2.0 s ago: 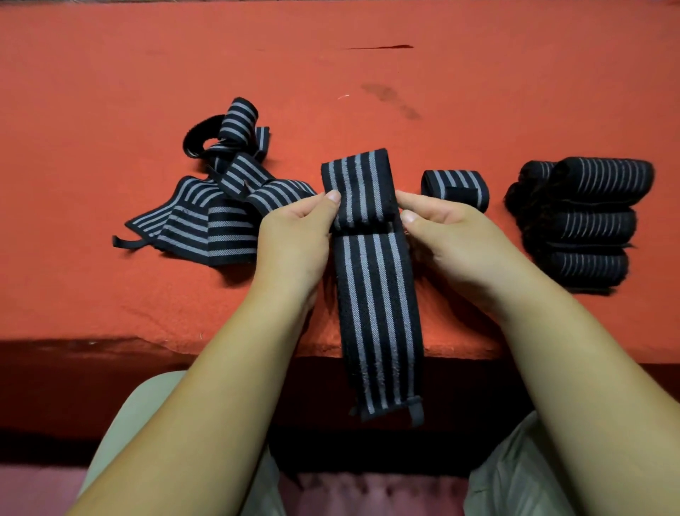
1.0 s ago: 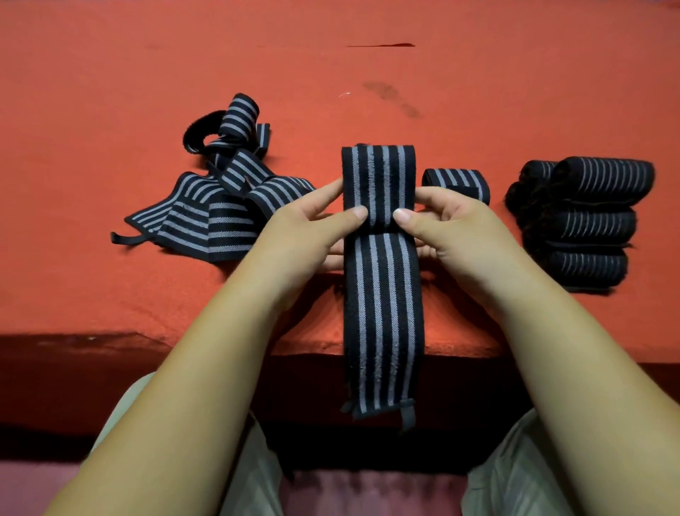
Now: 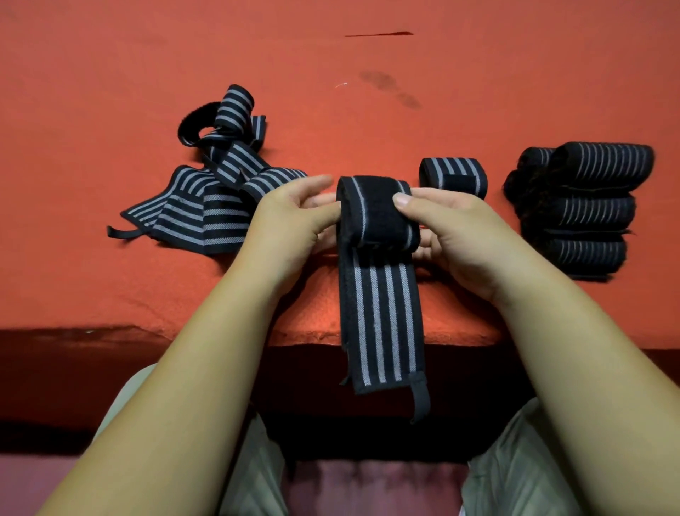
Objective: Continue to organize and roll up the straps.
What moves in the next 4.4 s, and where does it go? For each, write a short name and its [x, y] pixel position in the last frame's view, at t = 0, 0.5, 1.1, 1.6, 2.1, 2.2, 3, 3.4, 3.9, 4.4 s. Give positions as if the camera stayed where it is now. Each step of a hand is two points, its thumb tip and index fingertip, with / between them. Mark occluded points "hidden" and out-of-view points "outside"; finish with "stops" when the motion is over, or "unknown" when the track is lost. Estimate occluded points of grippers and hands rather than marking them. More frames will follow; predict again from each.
black and gray striped strap bundle: [378, 245] [378, 243] [380, 228] [374, 219] [385, 215] [385, 207] [392, 205] [418, 206] [479, 223] [482, 232]
left hand: [351, 213]/[342, 184] [358, 225]/[359, 190] [357, 212]/[358, 166] [353, 214]/[356, 176] [361, 216]/[353, 168] [359, 218]/[354, 169] [344, 179]/[367, 187] [397, 218]/[406, 183] [459, 226]/[448, 212] [467, 228]/[438, 219]
right hand: [398, 202]/[380, 204] [390, 219]/[374, 185] [395, 207]/[374, 223] [397, 197]/[374, 196] [407, 203]/[390, 215] [413, 198]/[389, 208] [417, 208]/[386, 186] [432, 208]/[423, 177] [495, 216]/[494, 213] [496, 220]/[496, 218]

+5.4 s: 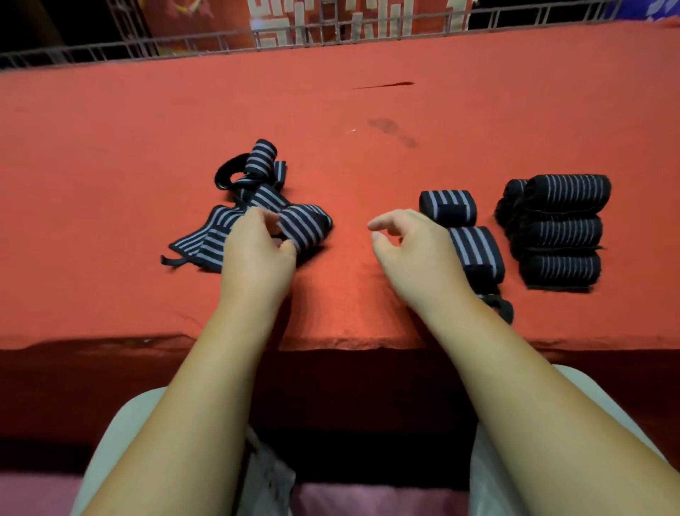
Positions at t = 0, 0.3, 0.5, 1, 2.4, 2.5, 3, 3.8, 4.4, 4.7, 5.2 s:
black and gray striped strap: [303, 227] [294, 226] [307, 227] [310, 241] [343, 218] [346, 217] [317, 234] [303, 264] [267, 211] [226, 135] [275, 48]
left hand: [284, 243]/[279, 221] [282, 249]/[257, 217] [277, 254]/[273, 220] [294, 264]/[294, 241] [317, 251]/[323, 236] [310, 251]/[322, 234] [306, 226]/[303, 224] [271, 202]/[268, 215] [225, 2]/[237, 41] outside [263, 146]/[265, 150]
right hand: [380, 234]/[369, 227] [312, 254]/[325, 217] [300, 253]/[317, 209] [338, 240]/[335, 229] [374, 212]/[369, 221] [374, 216]/[369, 223] [361, 226]/[345, 222] [331, 278]/[337, 279] [299, 128]/[298, 130] outside outside

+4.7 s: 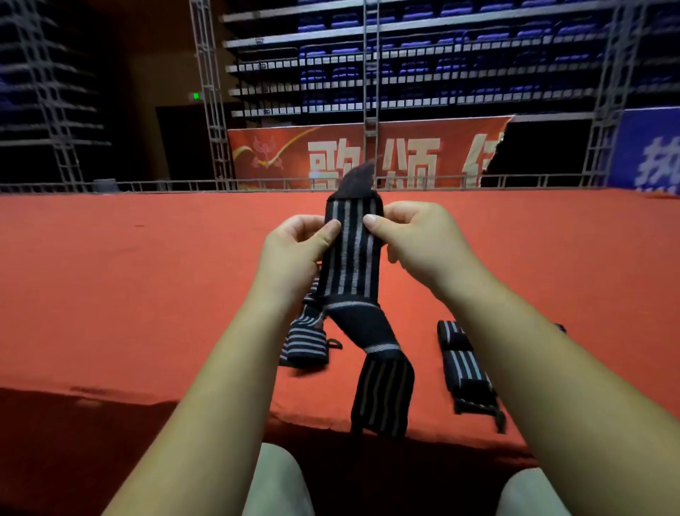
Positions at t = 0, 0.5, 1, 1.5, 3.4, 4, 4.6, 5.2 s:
black and gray striped strap: [354, 303] [373, 272] [387, 308] [409, 315] [408, 392] [407, 402] stops
black and gray striped strap: [306, 347] [306, 347] [306, 347] [306, 347] [306, 347] [312, 338] [320, 338] [341, 347]
left hand: [335, 225]/[336, 230] [357, 301]/[353, 299] [362, 345]/[357, 344] [388, 364]/[385, 356] [375, 374]/[367, 381] [302, 354]/[299, 328] [320, 357]/[308, 328] [330, 331]/[335, 333]
right hand: [374, 218]/[369, 230] [406, 188]/[403, 216] [421, 201]/[415, 222] [436, 216]/[436, 232] [413, 322]/[410, 317] [334, 355]/[334, 327] [350, 349]/[360, 343] [383, 324]/[394, 354]

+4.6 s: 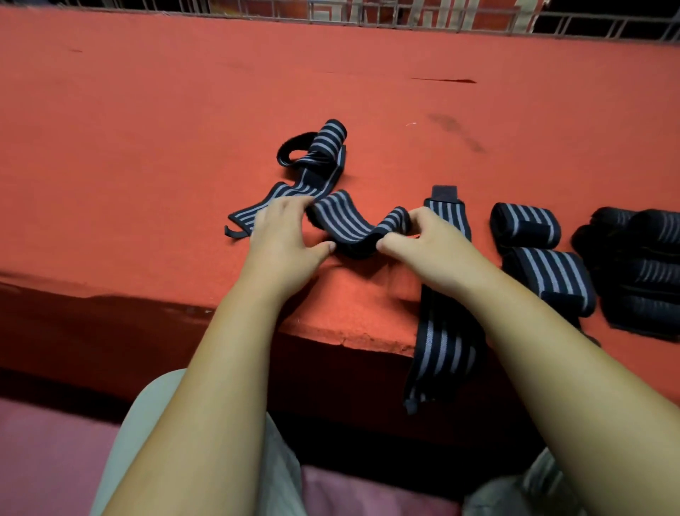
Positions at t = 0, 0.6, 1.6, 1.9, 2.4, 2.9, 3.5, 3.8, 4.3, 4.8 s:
black and gray striped strap: [353, 227] [380, 247] [432, 218] [407, 239] [411, 248] [400, 259] [403, 279] [383, 283] [437, 293] [485, 274]
left hand: [330, 246]/[312, 204] [349, 210]/[356, 213] [374, 201]/[365, 173] [320, 223]/[321, 183] [313, 267]/[344, 229] [326, 279]/[327, 268] [316, 138]/[308, 149] [327, 124]/[318, 133] [370, 153]/[363, 161] [439, 144]/[437, 152]
right hand: [379, 240]/[393, 231] [439, 204]/[447, 251] [494, 236]/[501, 250] [496, 250]/[488, 260] [490, 240]/[505, 189] [481, 252]/[466, 209] [495, 223]/[493, 225] [528, 288]/[528, 282] [538, 340]/[524, 325] [508, 427]/[498, 400]

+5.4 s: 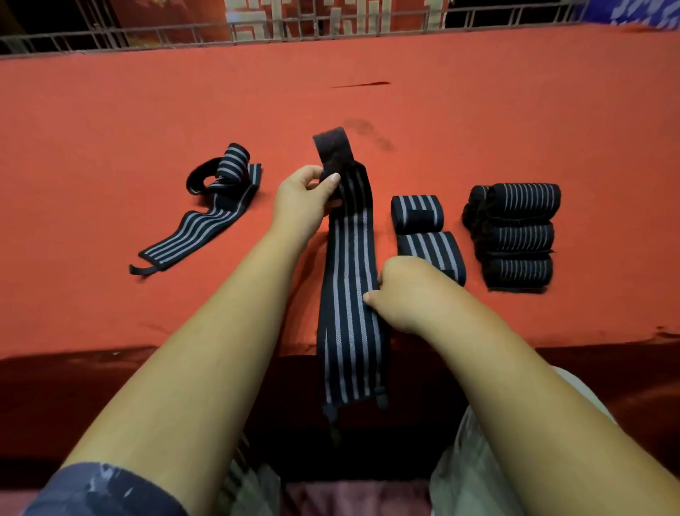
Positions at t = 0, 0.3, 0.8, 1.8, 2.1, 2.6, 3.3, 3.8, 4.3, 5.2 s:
black and gray striped strap: hidden hidden hidden [346, 261] [337, 273] [312, 299] [322, 304] [325, 304] [320, 300] [311, 277]
black and gray striped strap: [351, 277] [345, 277] [346, 290] [346, 253] [333, 272] [303, 301] [315, 299] [316, 301] [311, 300] [304, 277]
left hand: [337, 178]/[335, 182] [339, 187]/[340, 192] [342, 198]/[342, 195] [329, 147]/[334, 132] [293, 152]/[295, 136] [259, 191]/[268, 194] [280, 219]/[286, 208] [278, 219]/[288, 208] [290, 233]/[287, 211] [282, 232]/[277, 219]
right hand: [372, 293]/[385, 305] [366, 309]/[378, 321] [363, 238]/[368, 262] [373, 157]/[374, 130] [352, 144]/[334, 144] [323, 196]/[308, 173] [337, 220]/[313, 208] [322, 229]/[322, 223] [317, 250]/[306, 247] [318, 253]/[313, 261]

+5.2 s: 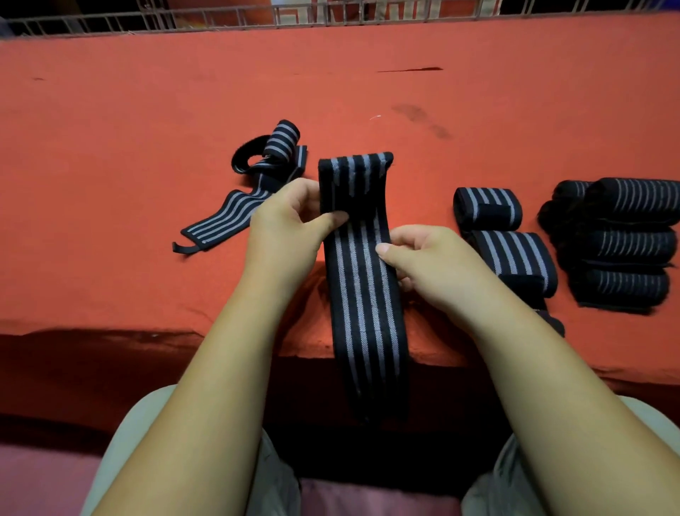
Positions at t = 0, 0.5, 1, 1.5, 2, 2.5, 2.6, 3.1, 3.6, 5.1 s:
black and gray striped strap: [361, 271] [370, 294] [370, 286] [375, 287] [362, 278] [367, 271] [368, 270] [372, 267] [376, 265] [389, 266]
black and gray striped strap: [361, 271] [370, 294] [370, 286] [375, 287] [362, 278] [367, 271] [368, 270] [372, 267] [376, 265] [389, 266]
left hand: [341, 218]/[337, 203] [325, 247]/[339, 229] [350, 249]/[351, 217] [350, 251]/[359, 218] [344, 234]/[336, 201] [334, 220]/[346, 195] [336, 218]/[347, 195] [351, 263]/[350, 237] [350, 251]/[361, 227] [360, 247]/[357, 217]
right hand: [380, 245]/[372, 254] [374, 239]/[361, 232] [391, 218]/[384, 204] [400, 205]/[378, 209] [373, 225]/[376, 281] [376, 231]/[378, 261] [381, 227]/[376, 252] [389, 218]/[379, 223] [393, 216]/[384, 215] [412, 217]/[391, 219]

